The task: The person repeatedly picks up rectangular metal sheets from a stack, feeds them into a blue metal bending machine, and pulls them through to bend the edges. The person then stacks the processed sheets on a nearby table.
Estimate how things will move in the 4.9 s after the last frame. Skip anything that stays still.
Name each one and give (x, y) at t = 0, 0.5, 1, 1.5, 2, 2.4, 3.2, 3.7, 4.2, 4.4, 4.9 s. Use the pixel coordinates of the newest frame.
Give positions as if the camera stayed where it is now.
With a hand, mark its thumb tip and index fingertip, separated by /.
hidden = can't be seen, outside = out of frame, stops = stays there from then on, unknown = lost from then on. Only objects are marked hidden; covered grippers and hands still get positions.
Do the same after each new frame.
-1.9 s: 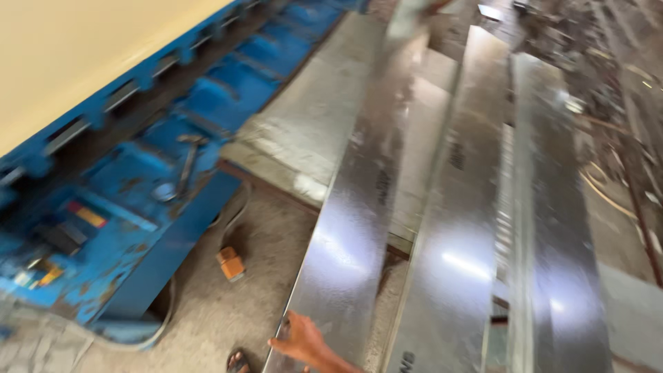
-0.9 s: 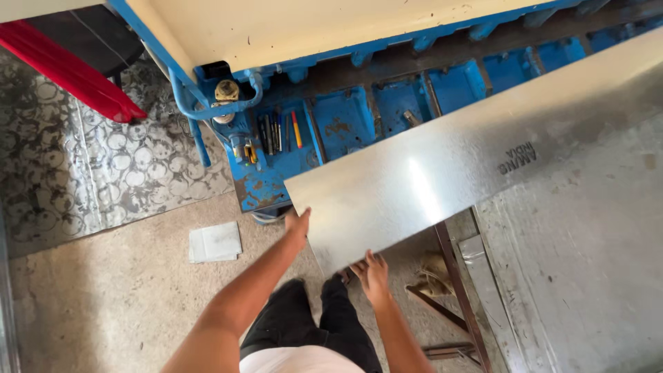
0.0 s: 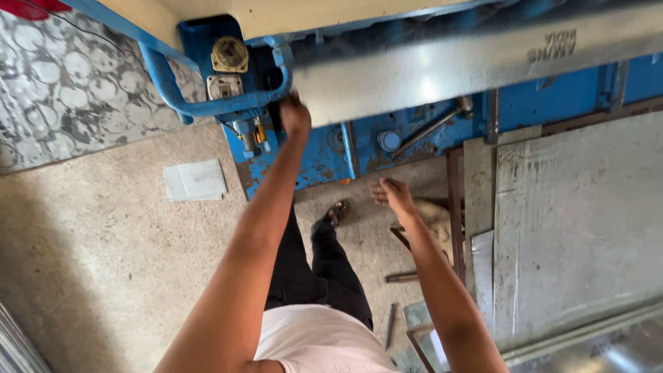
long galvanized metal sheet: (508, 57) (462, 51) (429, 50) (422, 51) (451, 62) (424, 70) (447, 69) (459, 64) stops
left hand: (295, 94)/(290, 90) (307, 103)/(306, 107) (312, 99)/(312, 103) (310, 99)/(313, 103) (295, 109)/(295, 112) (279, 102)/(275, 102) (266, 97)/(262, 97) (266, 100)/(262, 104) (265, 100)/(261, 104) (265, 100)/(261, 103) (273, 96)/(268, 100)
right hand: (384, 177)/(377, 181) (374, 113)/(366, 116) (367, 109)/(361, 112) (370, 110)/(366, 113) (353, 116)/(350, 117) (345, 117)/(345, 125) (338, 121)/(335, 122) (336, 125)/(333, 126) (335, 124)/(330, 124) (333, 124)/(329, 125) (327, 134)/(328, 129)

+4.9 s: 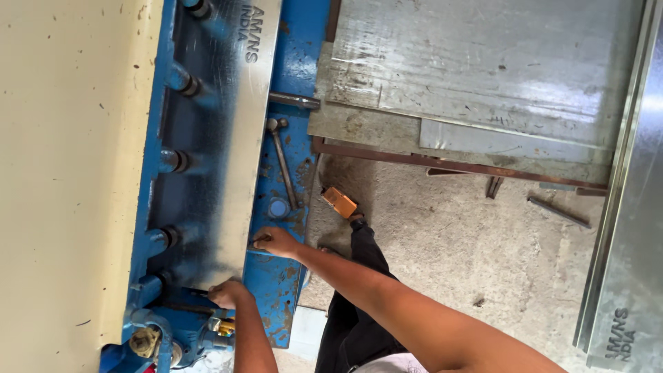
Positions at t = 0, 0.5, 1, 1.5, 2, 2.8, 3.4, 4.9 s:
long galvanized metal sheet: (223, 104) (226, 83) (239, 70) (262, 84) (331, 113) (558, 162) outside outside
left hand: (207, 286)/(212, 287) (213, 279)/(216, 278) (217, 269)/(216, 272) (221, 266)/(225, 262) (327, 300)/(326, 294) (520, 308)/(500, 299) outside (624, 325)/(614, 318)
right hand: (255, 245)/(254, 240) (279, 254)/(269, 245) (289, 247)/(277, 241) (293, 252)/(292, 243) (337, 271)/(335, 264) (610, 362)/(604, 347) outside outside

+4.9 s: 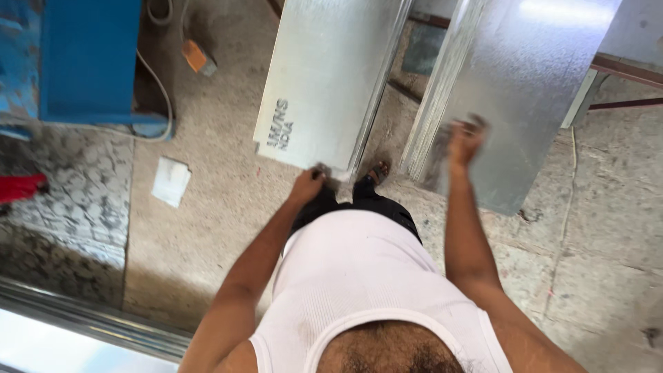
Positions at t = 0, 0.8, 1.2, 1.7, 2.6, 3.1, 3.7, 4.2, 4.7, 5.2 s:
long galvanized metal sheet: (534, 67) outside outside outside outside outside hidden hidden hidden hidden
long galvanized metal sheet: (334, 62) (326, 8) outside outside (186, 65) (115, 18) outside outside outside (72, 59)
left hand: (323, 174)/(324, 171) (305, 131)/(313, 131) (303, 115)/(310, 113) (277, 129)/(283, 130) (170, 152)/(178, 149) (154, 156)/(162, 157) (104, 137)/(117, 140) (98, 129)/(114, 130) (82, 121)/(98, 122) (88, 140)/(100, 145)
right hand: (459, 124)/(473, 113) (372, 96)/(383, 89) (355, 94)/(363, 85) (319, 114)/(325, 109) (230, 126)/(235, 122) (191, 130)/(202, 132) (128, 107)/(137, 120) (145, 87)/(156, 89) (172, 90)/(176, 89) (182, 58)/(191, 56)

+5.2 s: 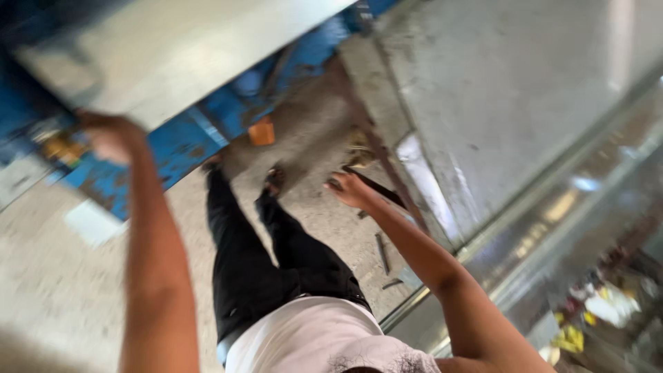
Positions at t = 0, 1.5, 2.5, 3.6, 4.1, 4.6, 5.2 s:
long galvanized metal sheet: (207, 36) outside outside outside outside outside outside
left hand: (86, 108)/(93, 118) (41, 40)/(54, 49) (61, 29)/(77, 42) (46, 20)/(60, 36) (49, 25)/(62, 39) (57, 31)/(69, 45) (55, 34)/(66, 43)
right hand: (326, 187)/(330, 183) (301, 195)/(302, 195) (165, 13)/(172, 20) (177, 3)/(173, 11) (179, 3)/(181, 10) (183, 12)/(182, 19) (172, 14)/(173, 22)

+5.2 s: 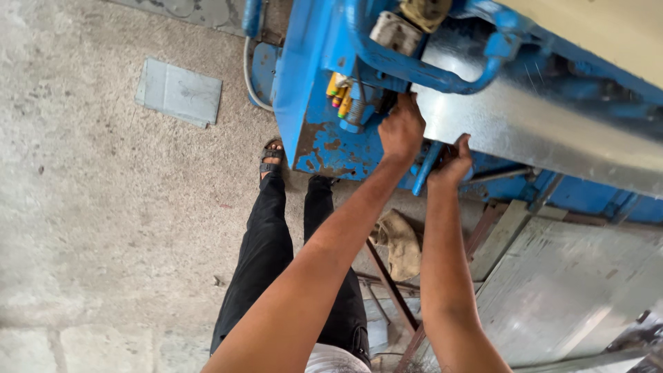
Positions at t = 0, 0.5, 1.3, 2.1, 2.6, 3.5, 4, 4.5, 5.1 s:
long galvanized metal sheet: (559, 130) (555, 132) (539, 120) (572, 135) (578, 138) (571, 172) (523, 343) outside outside
left hand: (414, 96)/(406, 100) (378, 96)/(369, 92) (387, 66)/(372, 74) (383, 62)/(368, 65) (395, 64)/(376, 70) (380, 114)/(371, 125) (318, 283)/(316, 287) outside/(278, 372) outside
right hand: (469, 134)/(451, 128) (443, 133)/(434, 150) (449, 122)/(430, 128) (445, 119)/(426, 124) (448, 119)/(429, 125) (430, 159)/(423, 153) (341, 302)/(344, 287) outside outside

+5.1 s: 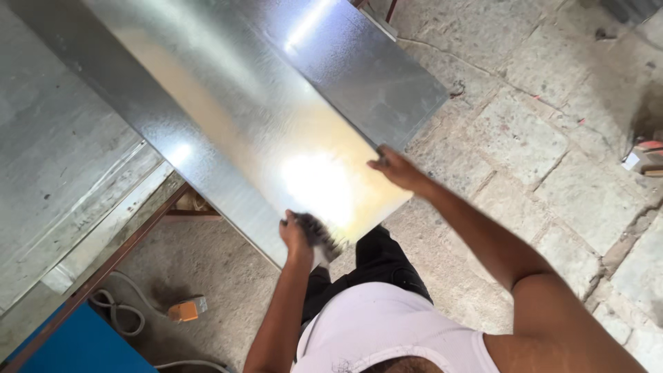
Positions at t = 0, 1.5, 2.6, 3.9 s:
long galvanized metal sheet: (249, 104) outside (407, 49) (407, 49)
long galvanized metal sheet: (161, 130) (161, 130) (304, 149) (204, 201)
left hand: (286, 213)/(295, 216) (359, 177)/(353, 177) (346, 206)/(342, 203) (262, 276)/(269, 277)
right hand: (366, 162)/(372, 159) (439, 43)/(457, 37) (367, 154)/(369, 146) (278, 198)/(279, 187)

